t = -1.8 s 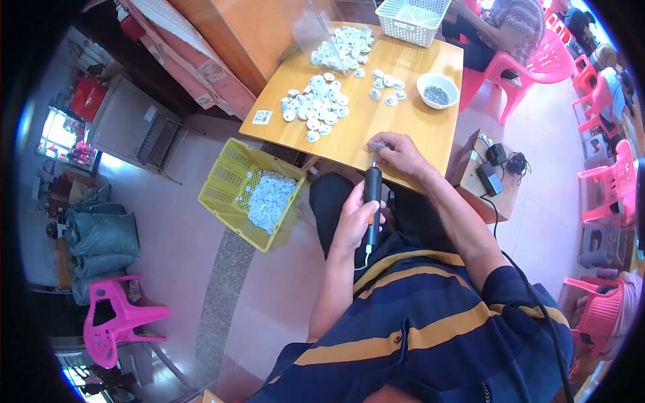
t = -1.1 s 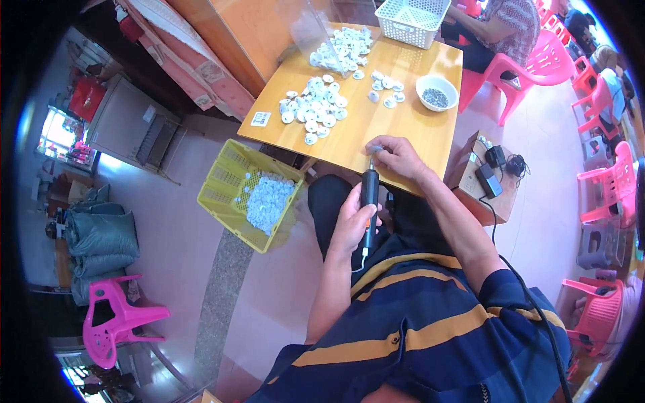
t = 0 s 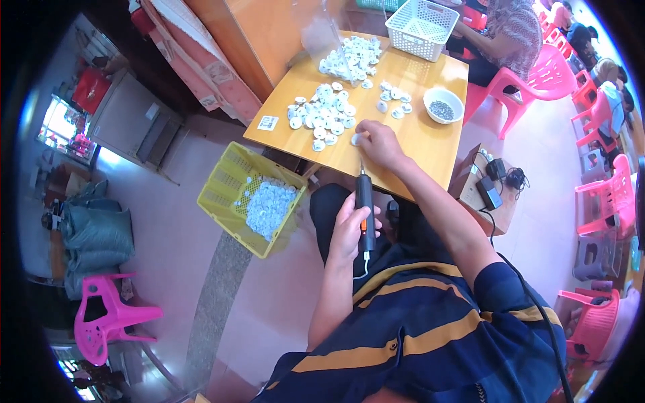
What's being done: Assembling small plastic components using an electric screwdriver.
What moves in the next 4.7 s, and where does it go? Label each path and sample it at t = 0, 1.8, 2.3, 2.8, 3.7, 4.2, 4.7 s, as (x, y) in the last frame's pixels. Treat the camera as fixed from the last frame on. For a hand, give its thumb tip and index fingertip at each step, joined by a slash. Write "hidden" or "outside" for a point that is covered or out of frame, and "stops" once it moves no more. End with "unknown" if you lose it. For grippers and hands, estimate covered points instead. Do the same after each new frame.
black electric screwdriver: (365, 208) (366, 209) (366, 209) (368, 209) (379, 210) stops
white round plastic part: (357, 139) (342, 134) stops
left hand: (367, 208)/(367, 191) (368, 210)/(369, 191) (369, 210)/(368, 192) (371, 210)/(369, 190) (383, 216)/(381, 190) (382, 214)/(382, 190) (379, 218)/(366, 192)
right hand: (360, 138)/(360, 129) (435, 98)/(441, 97) (432, 97)/(438, 98) (437, 94)/(440, 97) (384, 145)/(385, 159) (385, 145)/(385, 158) (377, 155)/(380, 166)

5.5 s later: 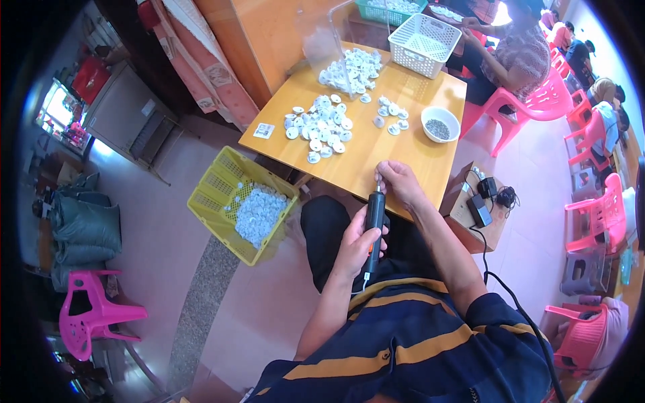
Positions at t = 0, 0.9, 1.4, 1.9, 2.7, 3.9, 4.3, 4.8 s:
black electric screwdriver: (374, 225) (372, 226) (362, 220) (360, 221) (368, 223) stops
white round plastic part: (379, 121) (379, 121) (379, 121) (378, 119) (390, 159) (377, 169) stops
left hand: (379, 230)/(377, 205) (377, 230)/(375, 207) (369, 227)/(361, 200) (366, 227)/(359, 202) (374, 230)/(368, 204) (375, 232)/(370, 206) unknown
right hand: (379, 162)/(377, 175) (377, 168)/(372, 178) (384, 144)/(377, 149) (379, 120)/(379, 114) (387, 158)/(388, 156) (378, 169)/(373, 164) stops

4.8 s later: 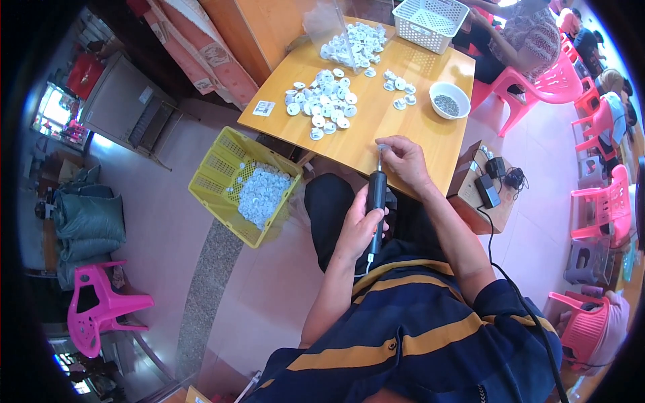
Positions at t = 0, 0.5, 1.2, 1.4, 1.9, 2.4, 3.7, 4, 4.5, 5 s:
white round plastic part: (383, 147) (383, 149) (382, 150) (382, 149) (380, 151) (380, 152) (390, 117) stops
left hand: (382, 211)/(376, 185) (379, 209)/(379, 187) (377, 208)/(377, 189) (378, 208)/(378, 188) (373, 206)/(377, 189) (374, 202)/(376, 188) (369, 204)/(368, 183) (368, 204)/(367, 183) (368, 204)/(366, 183) (376, 208)/(374, 185)
right hand: (384, 148)/(378, 144) (384, 151)/(377, 147) (382, 152)/(375, 148) (383, 151)/(376, 146) (382, 151)/(375, 146) (377, 159)/(368, 156) (437, 97)/(437, 95) (437, 101)/(440, 101) (440, 93)/(440, 93) (396, 132)/(396, 134)

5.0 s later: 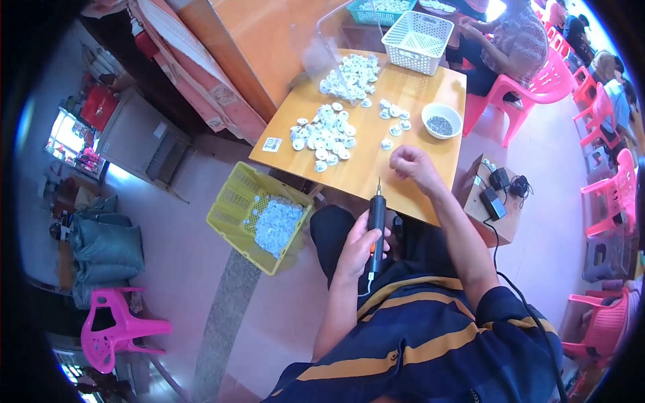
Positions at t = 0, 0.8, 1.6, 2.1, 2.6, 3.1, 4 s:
white round plastic part: (386, 144) (386, 144) (386, 144) (386, 144) (386, 143) (390, 147) (383, 171)
left hand: (378, 231)/(376, 209) (386, 237)/(385, 210) (383, 243)/(378, 214) (387, 245)/(386, 216) (377, 233)/(371, 206) stops
right hand: (393, 158)/(394, 160) (392, 176)/(392, 180) (399, 187)/(401, 189) (397, 190)/(400, 191) (385, 147)/(381, 134) (395, 144)/(388, 139) (381, 170)/(374, 169)

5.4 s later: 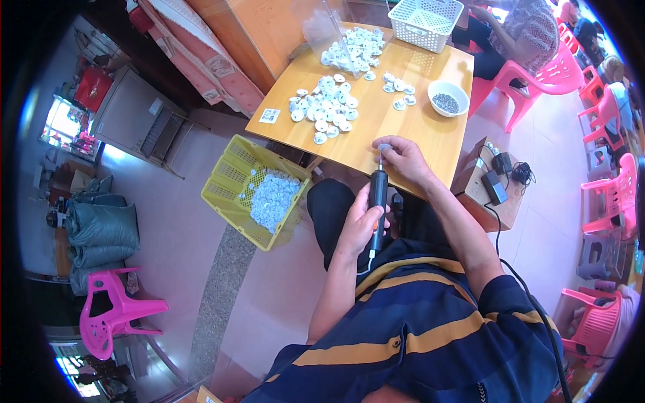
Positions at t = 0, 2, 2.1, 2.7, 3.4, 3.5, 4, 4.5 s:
white round plastic part: (384, 148) (381, 151) (382, 151) (381, 150) (382, 150) (383, 148) (361, 128) (356, 126)
left hand: (381, 208)/(377, 182) (379, 204)/(380, 186) (379, 204)/(380, 186) (379, 204)/(378, 184) (379, 203)/(381, 185) (375, 201)/(381, 183) (366, 199)/(371, 185) (368, 199)/(372, 184)
right hand: (382, 147)/(374, 146) (380, 151)/(373, 149) (380, 151)/(373, 149) (379, 151)/(372, 149) (379, 150)/(372, 148) (381, 148)/(372, 146) (367, 131)/(364, 118) (424, 91)/(422, 89)

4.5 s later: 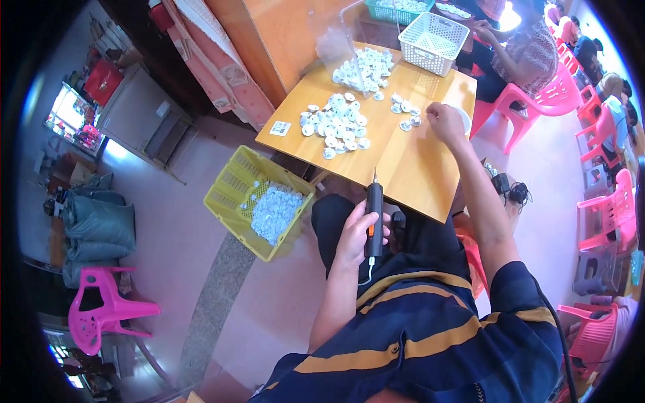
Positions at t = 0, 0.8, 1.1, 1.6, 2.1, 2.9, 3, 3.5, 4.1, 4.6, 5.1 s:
left hand: (374, 214)/(378, 199) (375, 214)/(378, 199) (377, 214)/(379, 199) (381, 217)/(383, 200) (390, 220)/(387, 198) (383, 217)/(389, 198) (385, 218)/(386, 198) (387, 221)/(384, 199) (387, 222)/(382, 197) stops
right hand: (430, 113)/(428, 111) (443, 119)/(447, 120) (448, 104)/(451, 106) (404, 144)/(403, 142) (392, 157)/(392, 156) (395, 157)/(393, 154) (392, 158)/(391, 155) (392, 160)/(391, 157) (390, 158)/(389, 156) (390, 160)/(389, 156) (395, 145)/(391, 143)

